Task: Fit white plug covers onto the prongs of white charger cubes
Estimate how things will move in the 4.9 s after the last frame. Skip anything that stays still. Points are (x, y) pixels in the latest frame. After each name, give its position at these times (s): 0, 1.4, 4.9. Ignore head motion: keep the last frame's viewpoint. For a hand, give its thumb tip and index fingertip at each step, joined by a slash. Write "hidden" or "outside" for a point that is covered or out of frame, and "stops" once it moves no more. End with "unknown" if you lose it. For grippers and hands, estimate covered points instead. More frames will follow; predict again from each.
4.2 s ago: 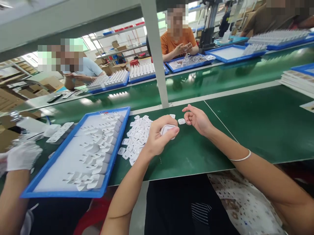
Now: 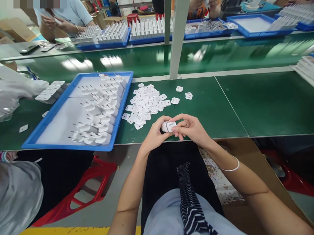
white charger cube: (165, 127) (141, 133) hidden
white plug cover: (172, 126) (139, 133) hidden
left hand: (175, 131)/(173, 123) (148, 132)/(146, 129) (171, 176)/(170, 174)
right hand: (171, 129)/(170, 124) (185, 115)/(177, 117) (192, 190)/(192, 188)

